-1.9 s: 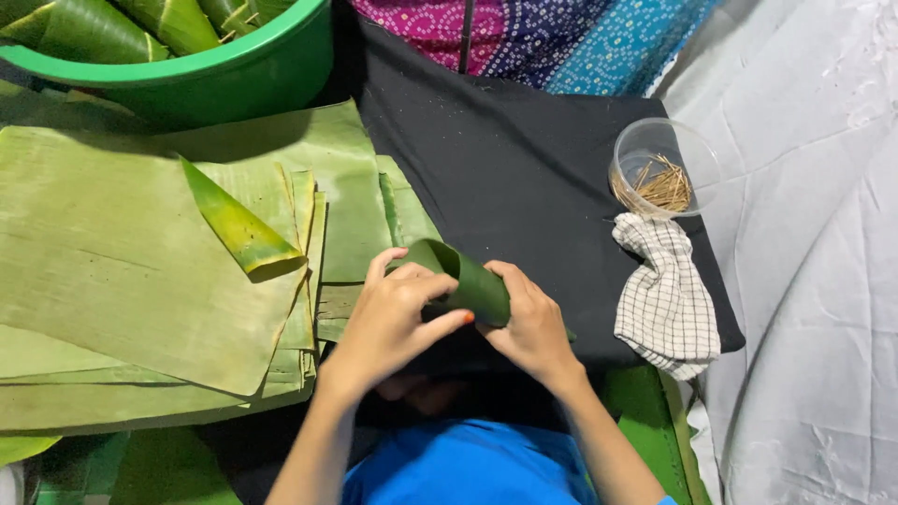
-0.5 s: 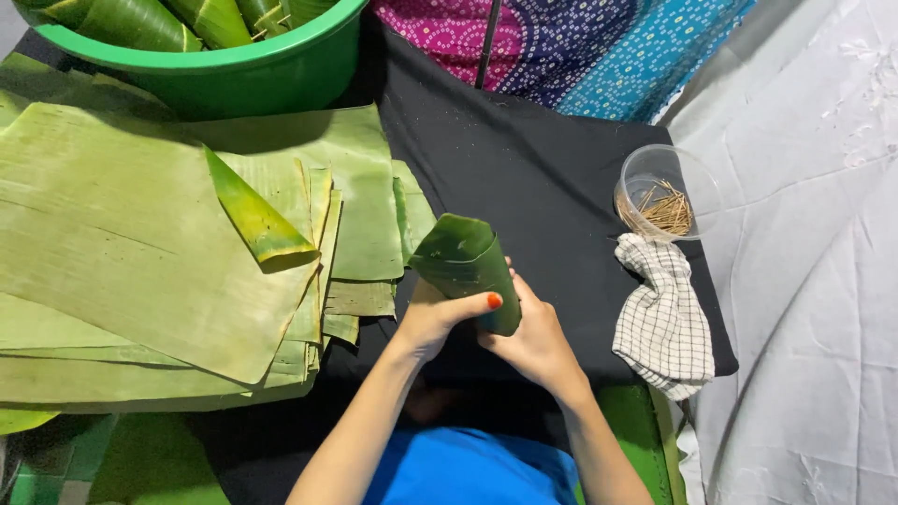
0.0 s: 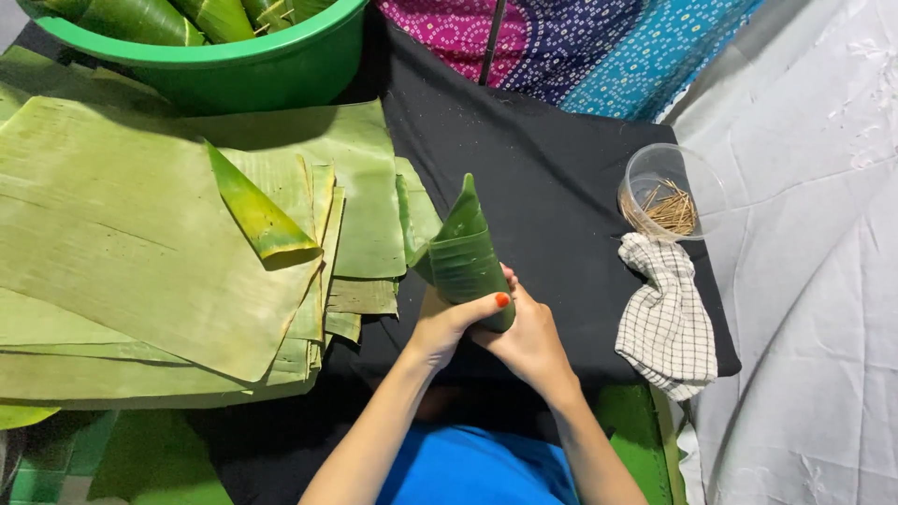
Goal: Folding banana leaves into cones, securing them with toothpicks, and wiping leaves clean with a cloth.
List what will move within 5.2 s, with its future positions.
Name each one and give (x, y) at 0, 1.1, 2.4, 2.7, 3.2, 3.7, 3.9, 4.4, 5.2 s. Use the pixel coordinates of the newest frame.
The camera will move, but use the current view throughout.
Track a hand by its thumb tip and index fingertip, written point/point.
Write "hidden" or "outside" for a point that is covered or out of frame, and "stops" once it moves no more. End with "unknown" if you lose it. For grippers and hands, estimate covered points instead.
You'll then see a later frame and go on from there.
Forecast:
rolled banana leaf cone: (467, 262) (460, 253) (621, 210) (647, 181) (621, 153) (612, 154) stops
left hand: (514, 299)/(502, 262) (510, 304)/(499, 272) (631, 256)/(638, 218) (654, 218)/(663, 192) (623, 185)/(618, 169) (617, 188)/(611, 170) (617, 189)/(611, 170) (616, 185)/(609, 168) (616, 180)/(610, 168)
right hand: (465, 327)/(488, 293) (473, 335)/(487, 337) (618, 277)/(587, 287) (639, 262)/(615, 265) (701, 217)/(694, 203) (662, 213)/(653, 205) (673, 194)/(668, 181) (671, 211)/(670, 211) (674, 200)/(654, 200)

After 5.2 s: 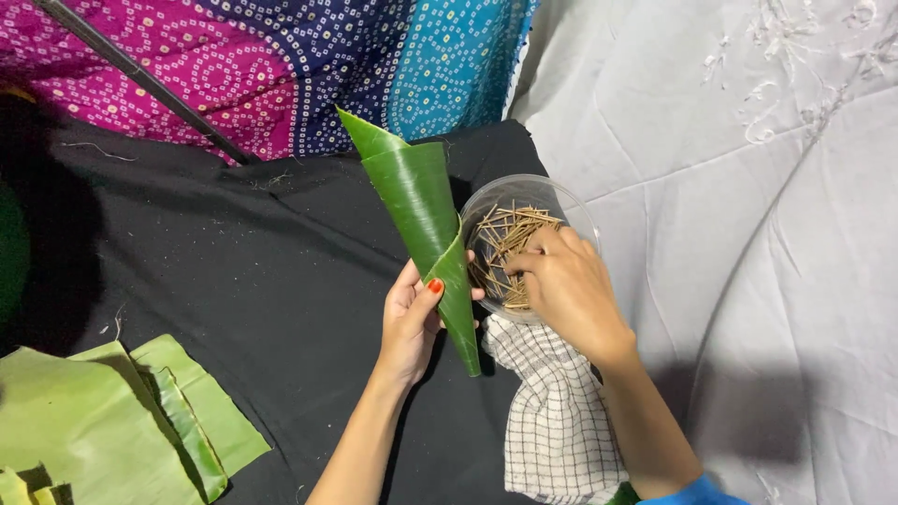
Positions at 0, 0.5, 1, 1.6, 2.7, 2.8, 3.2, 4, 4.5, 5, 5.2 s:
rolled banana leaf cone: (422, 227) (419, 225) (417, 224) (420, 222) (408, 239) (397, 252) (321, 379) outside outside outside outside
wooden toothpick: hidden hidden hidden hidden (474, 289) (461, 319) (349, 500) outside outside outside outside
left hand: (438, 282)/(440, 240) (434, 279)/(435, 239) (434, 277)/(432, 236) (436, 280)/(430, 239) (408, 302)/(412, 254) (397, 325)/(400, 267) (321, 488)/(318, 395) outside outside outside outside
right hand: (531, 269)/(508, 271) (509, 289)/(509, 289) (494, 283)/(486, 274) (498, 283)/(494, 277) (486, 301)/(486, 282) (468, 328)/(473, 312) outside outside outside outside outside

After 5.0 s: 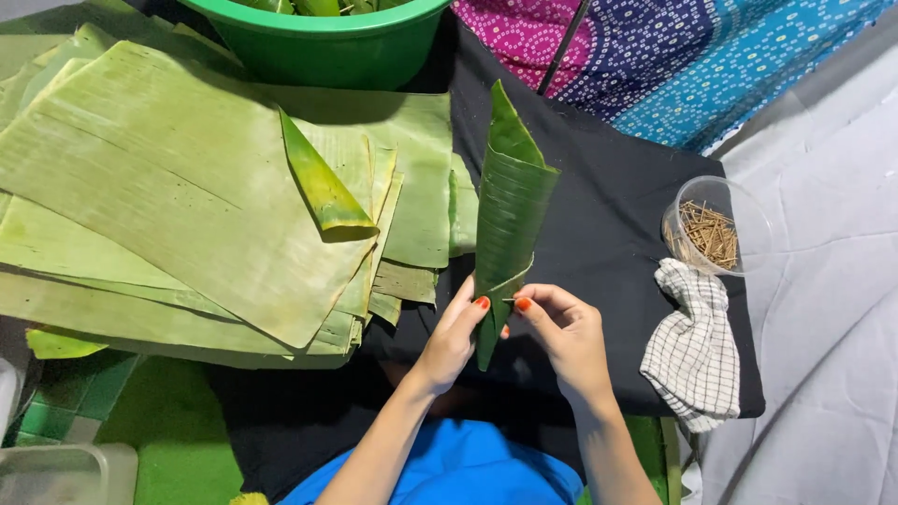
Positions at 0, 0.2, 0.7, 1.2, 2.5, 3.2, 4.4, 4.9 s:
rolled banana leaf cone: (511, 224) (514, 224) (514, 220) (515, 219) (475, 247) (471, 279) (498, 271) (504, 291)
left hand: (486, 296)/(498, 254) (493, 303)/(500, 253) (500, 308)/(501, 255) (498, 302)/(504, 250) (495, 303)/(477, 241) (494, 330)/(485, 284) (469, 288)/(424, 239) (459, 268)/(457, 246)
right hand: (511, 299)/(506, 300) (517, 296)/(510, 296) (510, 297)/(506, 298) (502, 300)/(500, 300) (498, 347)/(514, 296) (528, 313)/(539, 291) (596, 311)/(614, 300) (596, 311)/(613, 290)

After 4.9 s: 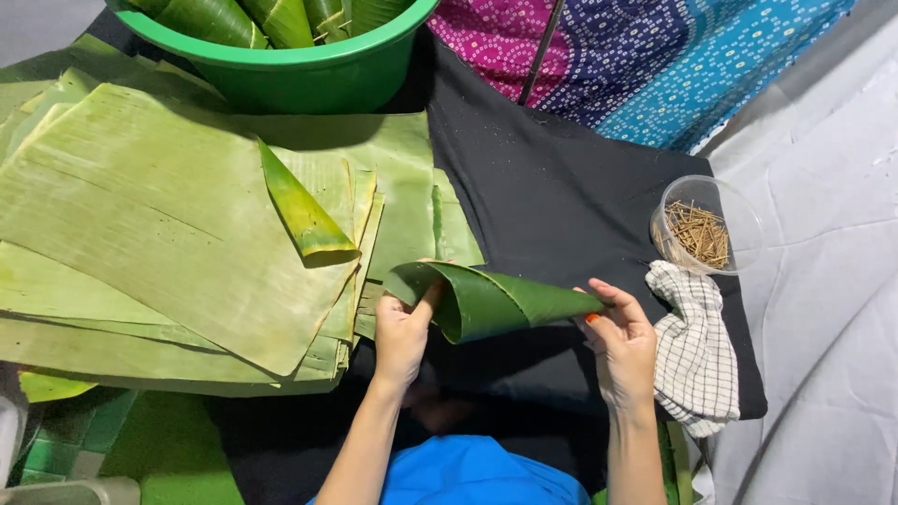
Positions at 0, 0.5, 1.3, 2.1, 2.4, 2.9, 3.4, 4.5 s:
rolled banana leaf cone: (491, 302) (493, 309) (547, 276) (558, 276) (544, 268) (477, 266) (491, 268) (368, 84)
left hand: (444, 282)/(441, 260) (464, 298)/(470, 268) (523, 345)/(518, 266) (517, 342)/(523, 267) (518, 331)/(505, 257) (480, 308)/(448, 243) (432, 286)/(428, 265) (367, 117)/(255, 10)
right hand: (585, 315)/(600, 292) (548, 322)/(553, 280) (512, 355)/(501, 330) (517, 371)/(517, 329) (517, 369)/(512, 327) (534, 357)/(513, 327) (579, 329)/(583, 304) (441, 223)/(435, 182)

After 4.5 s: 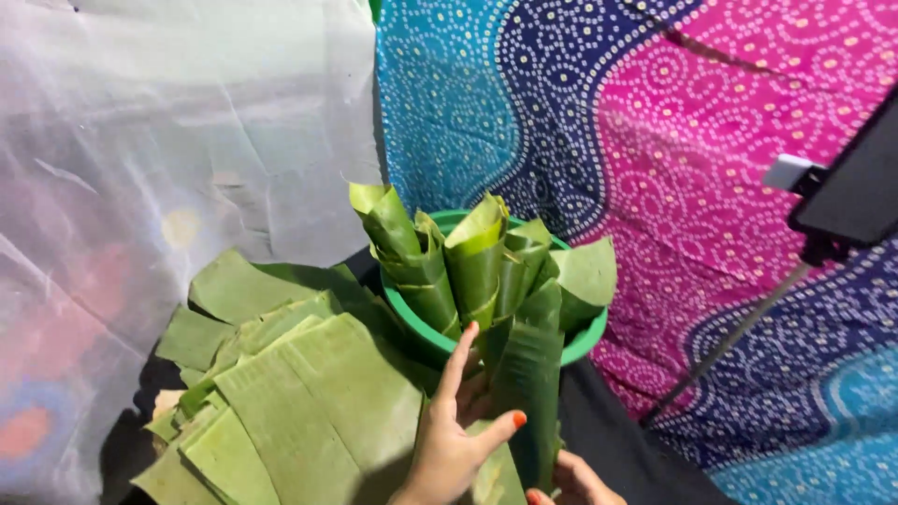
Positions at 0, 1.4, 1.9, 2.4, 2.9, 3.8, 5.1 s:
rolled banana leaf cone: (528, 400) (465, 214) stops
banana leaf sheet with a curled yellow corner: (337, 428) (337, 428) (337, 428) (337, 428) (357, 412) (380, 437) outside
left hand: (519, 429)/(476, 331) (457, 252)/(453, 241) (433, 290)/(439, 265) (296, 347)/(284, 314) (279, 365)/(259, 329) (263, 394)/(255, 388) outside
right hand: (533, 501)/(541, 455) (463, 242)/(472, 235) (476, 288)/(477, 254) (422, 406)/(433, 375) (431, 502)/(474, 445) (510, 486)/(507, 455) outside

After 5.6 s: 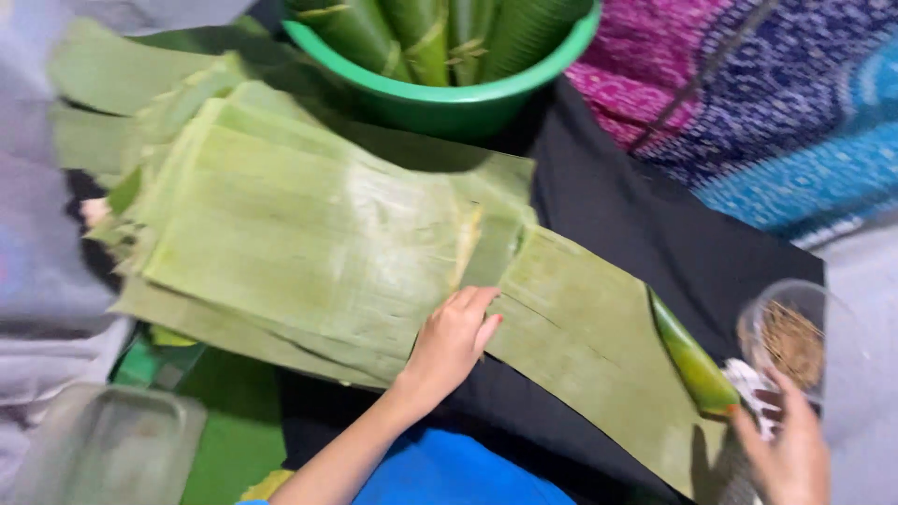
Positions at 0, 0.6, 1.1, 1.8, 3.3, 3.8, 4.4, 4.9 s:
banana leaf sheet with a curled yellow corner: (610, 351) (610, 351) (610, 351) hidden (639, 279) (666, 254) (677, 196) (334, 231)
flat rectangular banana leaf sheet: (316, 238) (345, 248) (350, 258) (562, 298) (597, 359) stops
left hand: (495, 322)/(494, 294) (224, 245)/(188, 223) (234, 244)/(203, 235) (432, 246)/(430, 228) (563, 226)/(566, 222) (559, 202)/(552, 163) (553, 168)/(561, 133) (182, 213)/(190, 188)
right hand: (735, 418)/(768, 374) (466, 283)/(478, 270) (463, 282)/(479, 297) (695, 367)/(698, 363) (679, 317)/(690, 317) (781, 311)/(802, 281) (819, 285)/(843, 246) (530, 208)/(540, 167)

